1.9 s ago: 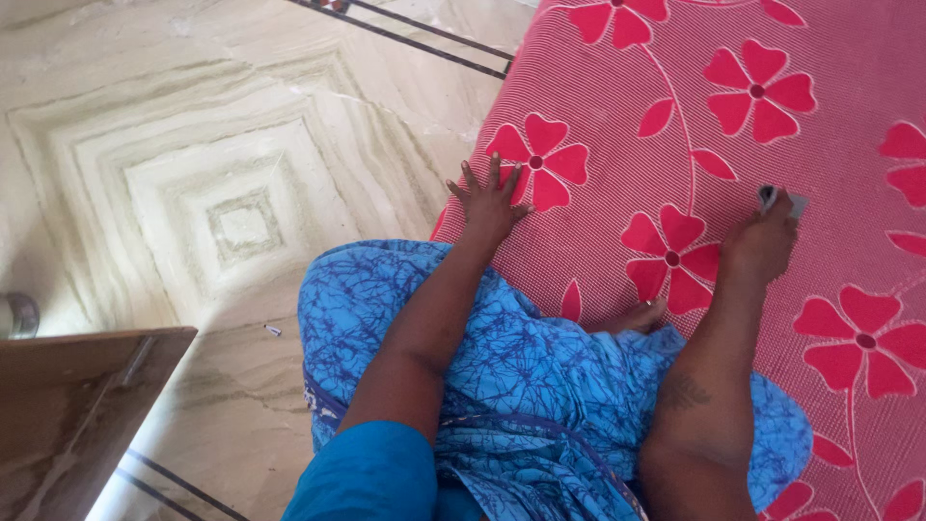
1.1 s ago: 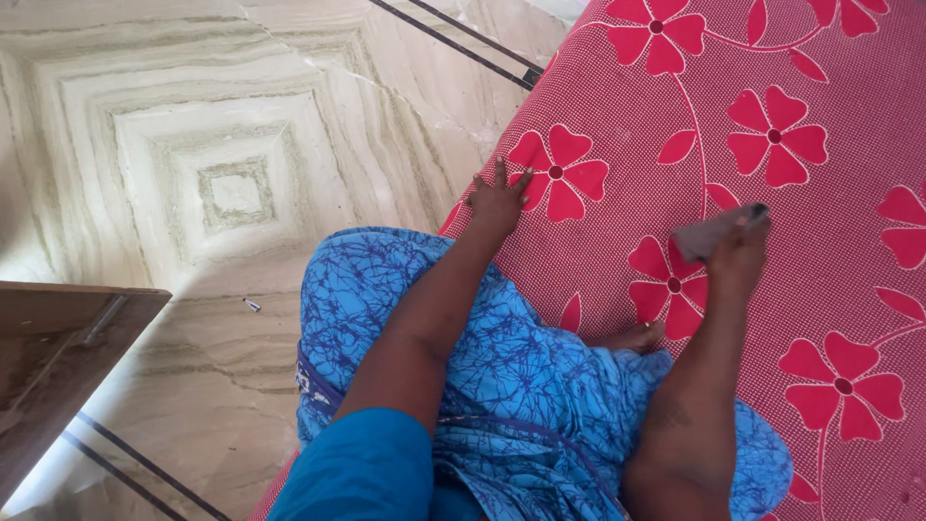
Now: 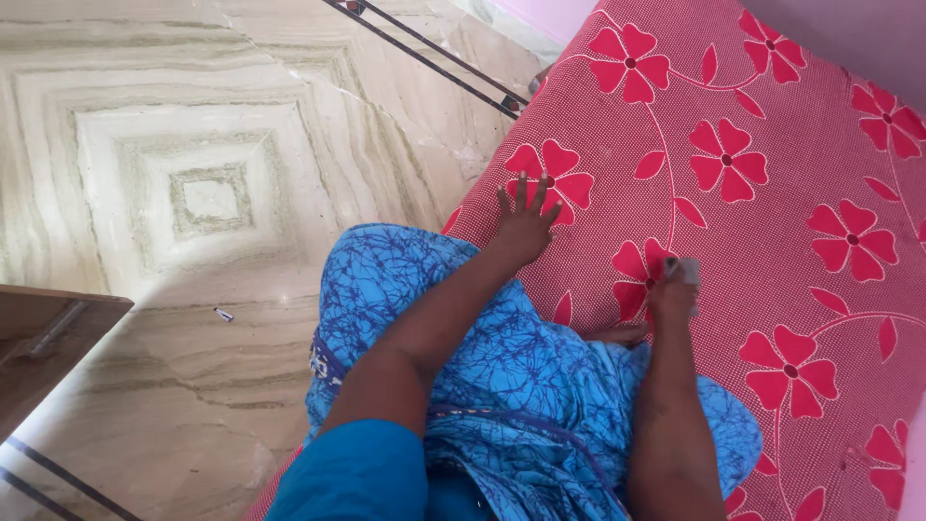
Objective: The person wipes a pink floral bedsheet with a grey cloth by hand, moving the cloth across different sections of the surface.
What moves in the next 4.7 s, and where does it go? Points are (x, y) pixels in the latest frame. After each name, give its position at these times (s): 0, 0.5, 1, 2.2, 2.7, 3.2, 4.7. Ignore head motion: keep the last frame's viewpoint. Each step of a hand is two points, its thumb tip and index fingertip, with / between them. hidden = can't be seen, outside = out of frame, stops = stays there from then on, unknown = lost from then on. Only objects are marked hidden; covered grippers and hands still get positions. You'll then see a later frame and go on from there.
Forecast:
grey cloth: (683, 281) (583, 247) (627, 256) (555, 236) (562, 233) (678, 245) (714, 282)
left hand: (555, 238)/(561, 201) (530, 236)/(529, 213) (546, 245)/(552, 230) (531, 196)/(543, 170) (527, 215)/(529, 202) (531, 222)/(536, 198) (531, 230)/(524, 198)
right hand: (660, 271)/(684, 254) (601, 240)/(596, 239) (610, 262)/(618, 233) (576, 220)/(571, 219) (538, 273)/(550, 220) (664, 253)/(699, 244) (716, 264)/(727, 263)

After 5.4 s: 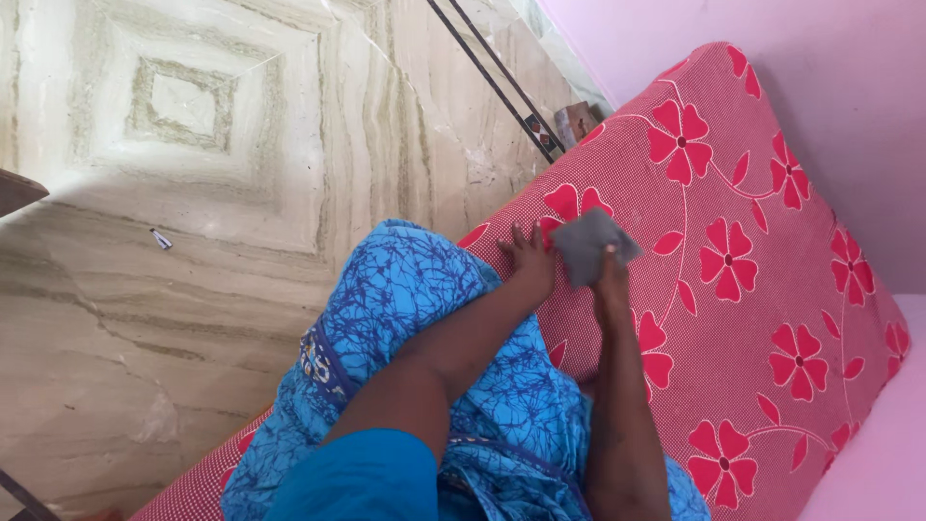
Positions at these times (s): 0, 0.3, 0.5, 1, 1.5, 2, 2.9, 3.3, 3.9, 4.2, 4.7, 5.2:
grey cloth: (592, 245) (773, 426) (732, 387) (497, 209) (745, 479) (562, 270) (702, 330) (597, 291) (621, 307) (588, 283) (579, 277) (573, 253)
left hand: (553, 272)/(551, 238) (552, 288)/(560, 251) (544, 294)/(559, 254) (548, 275)/(549, 239) (564, 291)/(568, 245) (539, 264)/(542, 222) (564, 294)/(574, 246) (545, 288)/(557, 259) (606, 307)/(595, 288) (569, 267)/(572, 227) (559, 287)/(589, 270) (554, 265)/(572, 244)
right hand: (613, 249)/(603, 244) (753, 361)/(740, 357) (733, 342)/(718, 342) (526, 201)/(521, 208) (747, 376)/(734, 367) (532, 296)/(546, 266) (683, 332)/(716, 321) (557, 299)/(584, 281) (648, 320)/(648, 307) (605, 333)/(630, 321) (548, 333)/(605, 309) (558, 336)/(609, 310)

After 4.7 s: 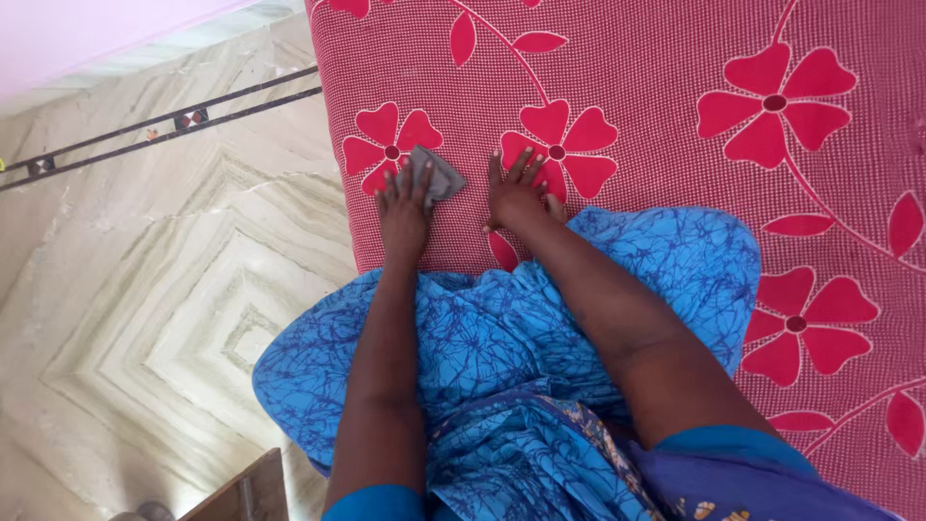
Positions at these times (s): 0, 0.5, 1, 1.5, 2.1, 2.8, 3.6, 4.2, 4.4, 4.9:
grey cloth: (431, 175) (408, 166) (429, 171) (389, 162) (380, 171) (421, 192) (414, 190) (445, 200) (399, 149) (424, 165)
left hand: (433, 201)/(426, 163) (410, 193)/(399, 162) (427, 202)/(445, 169) (394, 199)/(390, 157) (385, 193)/(379, 164) (400, 191)/(405, 180) (434, 203)/(400, 178) (435, 220)/(433, 192) (409, 189)/(403, 140) (437, 200)/(425, 164)
right hand: (481, 229)/(498, 149) (483, 226)/(494, 149) (487, 226)/(497, 154) (487, 223)/(496, 153) (486, 222)/(496, 152) (452, 177)/(450, 140) (452, 208)/(431, 187) (461, 196)/(463, 189) (452, 162)/(431, 138) (455, 189)/(440, 164)

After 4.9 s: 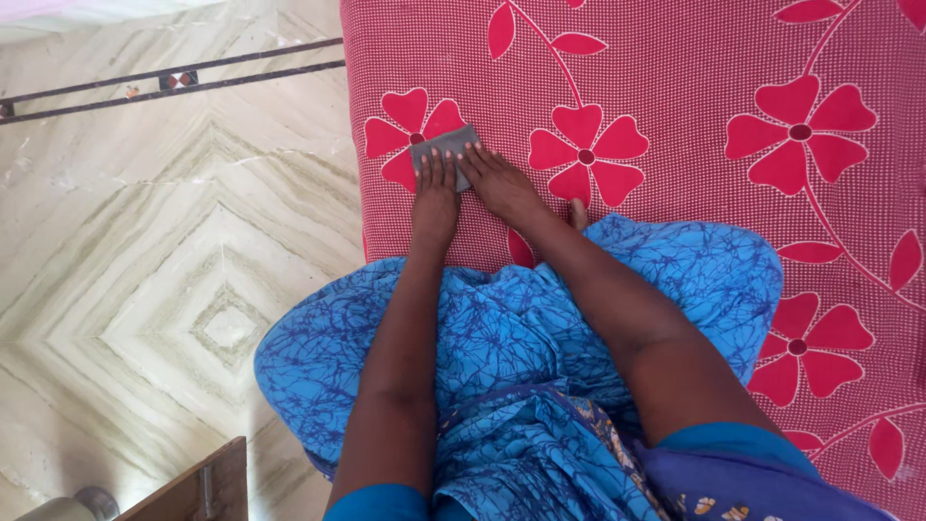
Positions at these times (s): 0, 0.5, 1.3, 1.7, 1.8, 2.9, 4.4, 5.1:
grey cloth: (447, 155) (474, 228) (480, 149) (478, 165) (480, 175) (523, 133) (479, 138) (482, 209)
left hand: (455, 192)/(447, 154) (468, 233)/(458, 231) (475, 193)/(464, 148) (464, 198)/(463, 169) (468, 208)/(466, 189) (468, 195)/(454, 159) (457, 190)/(455, 149) (457, 212)/(457, 183)
right hand: (477, 182)/(464, 156) (483, 240)/(488, 234) (471, 190)/(472, 138) (492, 196)/(473, 167) (494, 205)/(475, 181) (508, 161)/(503, 119) (458, 187)/(459, 136) (475, 223)/(482, 213)

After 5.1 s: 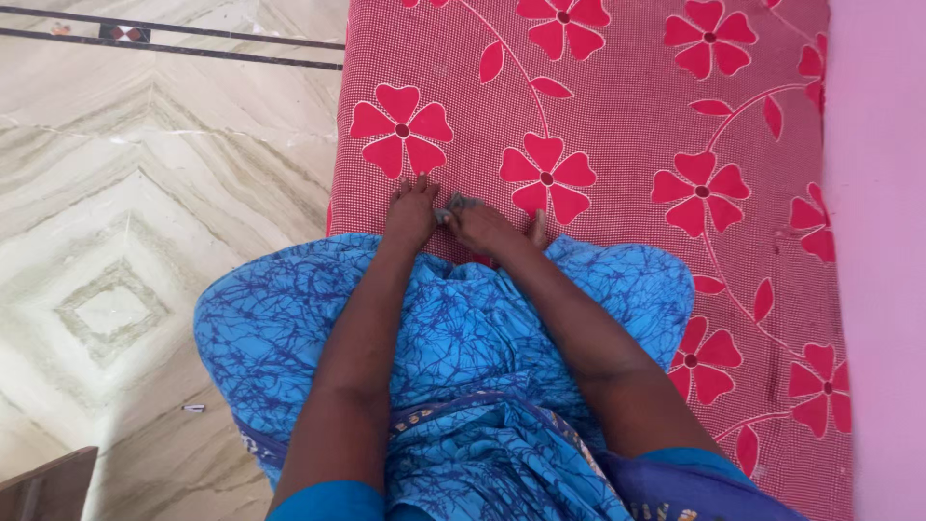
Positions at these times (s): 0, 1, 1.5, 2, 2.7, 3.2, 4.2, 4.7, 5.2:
grey cloth: (454, 210) (490, 145) (486, 194) (701, 163) (691, 299) (685, 379) (462, 242) (465, 196) (473, 224)
mattress with pink floral sheet: (582, 203) (582, 203) (582, 203) (582, 203) (582, 203) (582, 203) (582, 203) (582, 203) (502, 207)
left hand: (429, 210)/(434, 183) (430, 199)/(419, 171) (429, 200)/(426, 170) (334, 244)/(312, 229) (312, 356)/(203, 344) (90, 483)/(57, 500) (208, 344)/(196, 345) (238, 257)/(236, 245) outside
right hand: (447, 219)/(452, 215) (467, 168)/(475, 132) (477, 214)/(467, 187) (718, 171)/(721, 151) (682, 361)/(706, 352) (669, 366)/(706, 368) (446, 239)/(471, 230) (440, 203)/(465, 196) (448, 223)/(462, 214)

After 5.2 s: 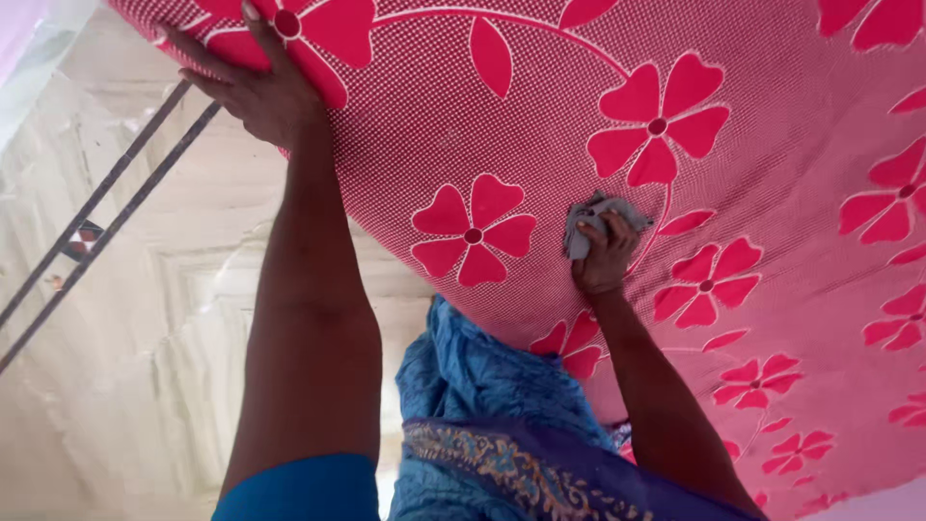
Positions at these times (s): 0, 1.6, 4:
grey cloth: (605, 226) (536, 189) outside
mattress with pink floral sheet: (666, 246) (603, 257) (523, 101)
left hand: (252, 8)/(168, 31) (260, 21)/(183, 32) (265, 21)/(189, 40)
right hand: (577, 242)/(584, 223) (500, 210)/(525, 179) unknown

